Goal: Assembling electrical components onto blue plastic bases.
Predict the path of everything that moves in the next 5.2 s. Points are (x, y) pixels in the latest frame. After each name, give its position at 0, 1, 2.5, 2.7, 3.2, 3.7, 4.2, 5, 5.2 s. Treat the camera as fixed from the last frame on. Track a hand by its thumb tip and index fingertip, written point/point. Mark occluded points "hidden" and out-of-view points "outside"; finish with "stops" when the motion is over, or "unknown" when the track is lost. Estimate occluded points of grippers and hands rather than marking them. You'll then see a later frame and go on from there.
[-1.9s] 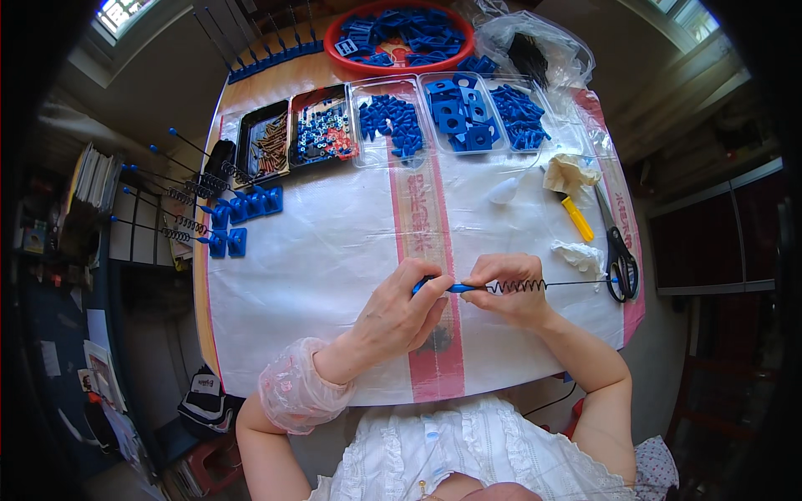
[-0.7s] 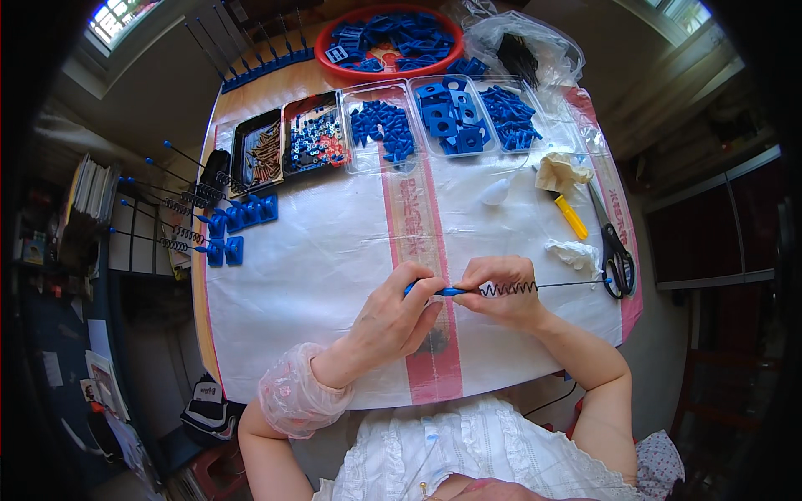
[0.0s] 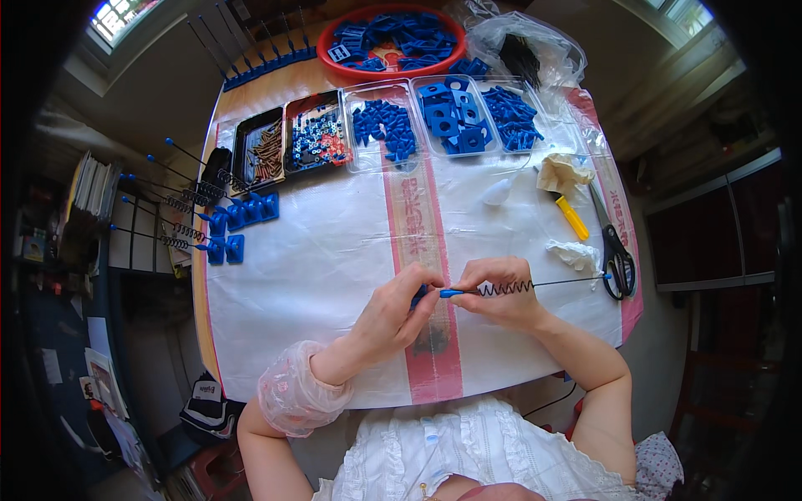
blue square plastic base: (420, 296) (420, 293) (411, 296) (411, 296) (414, 301) (417, 294) (412, 288) (421, 272) (421, 272)
black coiled antenna with blue ends: (513, 288) (512, 286) hidden (507, 270) (508, 273) (509, 282) (510, 278) (514, 261) (514, 262)
left hand: (436, 300)/(438, 284) (438, 298)/(435, 287) (438, 297)/(433, 297) (439, 296)/(432, 297) (439, 299)/(431, 293) (438, 294)/(430, 283) (438, 298)/(430, 270) (418, 270)/(428, 253) (416, 268)/(428, 256)

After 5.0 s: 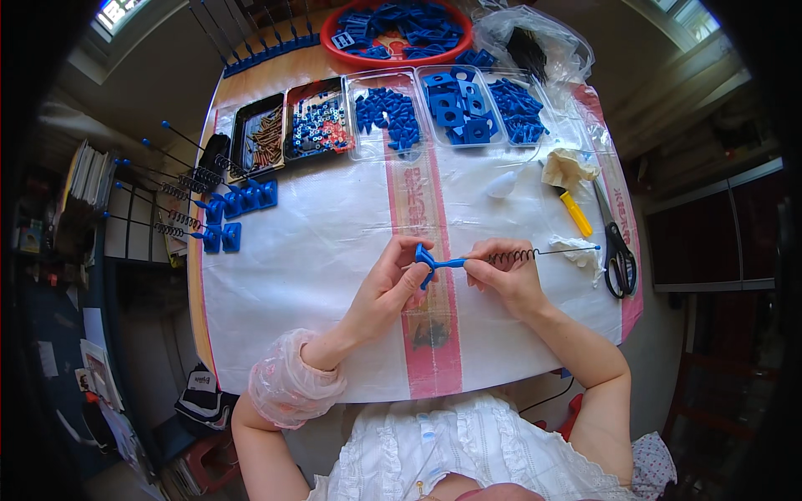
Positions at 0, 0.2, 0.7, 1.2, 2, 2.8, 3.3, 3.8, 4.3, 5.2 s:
blue square plastic base: (425, 264) (424, 265) (425, 260) (424, 263) (425, 268) (416, 270) (415, 281) (420, 282) stops
black coiled antenna with blue ends: (516, 256) (516, 256) (518, 256) (518, 257) (520, 250) (513, 270) (512, 283) (513, 273) stops
left hand: (422, 262)/(432, 245) (420, 261)/(431, 248) (428, 275)/(430, 239) (428, 276)/(432, 241) (422, 262)/(436, 249) (430, 278)/(434, 263) (435, 286)/(435, 273) (439, 287)/(438, 273) (438, 284)/(437, 273) (434, 280)/(434, 270)
right hand: (465, 266)/(463, 261) (464, 266)/(464, 262) (464, 267)/(463, 260) (465, 269)/(464, 264) (466, 263)/(466, 260) (457, 276)/(451, 266) (455, 285)/(449, 274) (459, 282)/(456, 276) (456, 279)/(454, 275) (453, 276)/(450, 271)

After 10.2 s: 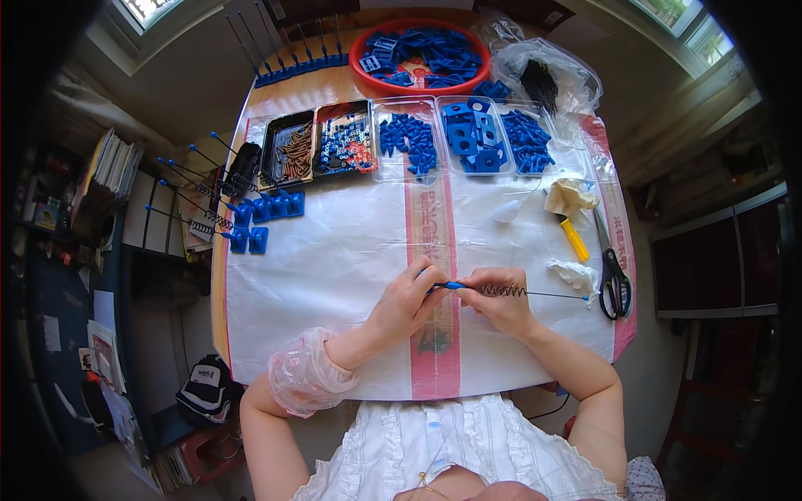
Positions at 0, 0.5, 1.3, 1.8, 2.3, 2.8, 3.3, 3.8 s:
black coiled antenna with blue ends: (510, 291) (511, 291) (511, 291) (513, 295) (511, 294) (514, 274) (514, 272) (520, 266)
right hand: (461, 293)/(457, 284) (461, 294)/(457, 285) (462, 293)/(458, 283) (462, 295)/(460, 285) (461, 294)/(459, 287) (465, 282)/(465, 280) (469, 278)/(465, 276) (473, 279)/(474, 277)

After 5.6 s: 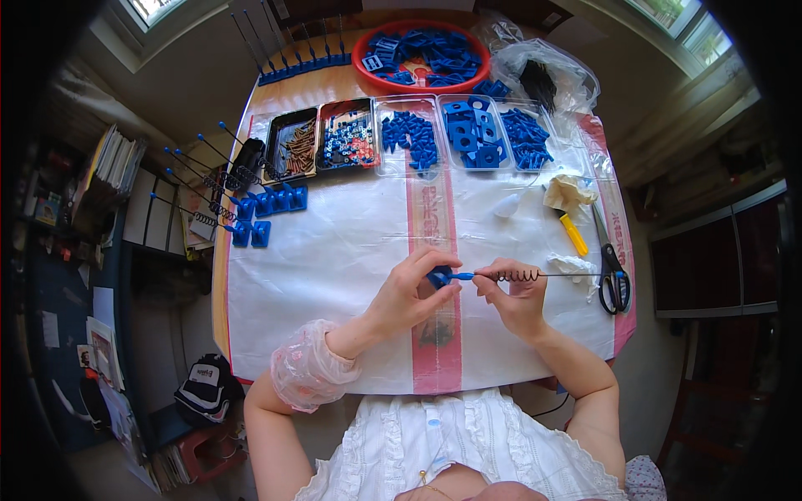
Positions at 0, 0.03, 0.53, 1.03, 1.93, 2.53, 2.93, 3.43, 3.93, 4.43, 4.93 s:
black coiled antenna with blue ends: (524, 276) (525, 271) (520, 256) (524, 258) (518, 256) stops
left hand: (457, 286)/(458, 264) (456, 287)/(458, 266) (452, 285)/(450, 261) (452, 285)/(447, 254) (449, 281)/(448, 263) (447, 282)/(448, 274) stops
right hand: (474, 280)/(475, 272) (475, 279)/(476, 272) (478, 267)/(476, 266) (483, 265)/(481, 265) (478, 266)/(476, 265) (473, 269)/(473, 269) stops

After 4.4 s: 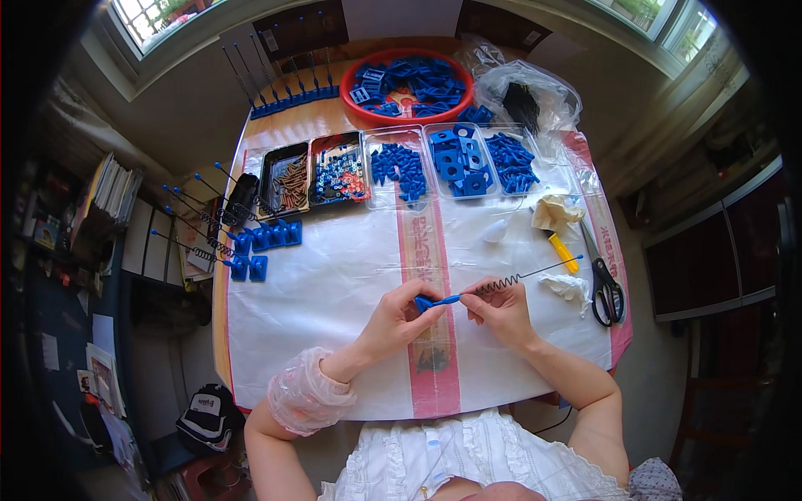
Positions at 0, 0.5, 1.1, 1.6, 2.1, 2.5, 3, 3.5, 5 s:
blue square plastic base: (422, 303) (422, 304) (429, 293) stops
left hand: (441, 311)/(439, 304) (441, 311)/(438, 303) (434, 304)/(428, 273) (434, 305)/(433, 272) (434, 305)/(432, 272) (433, 306)/(432, 274) (429, 301)/(427, 272) (432, 304)/(430, 276) (434, 306)/(428, 276)
right hand: (462, 299)/(461, 296) (462, 297)/(460, 297) (468, 290)/(468, 290) (469, 286)/(469, 284) (469, 286)/(469, 284) (466, 289)/(464, 285) (471, 284)/(468, 281) stops

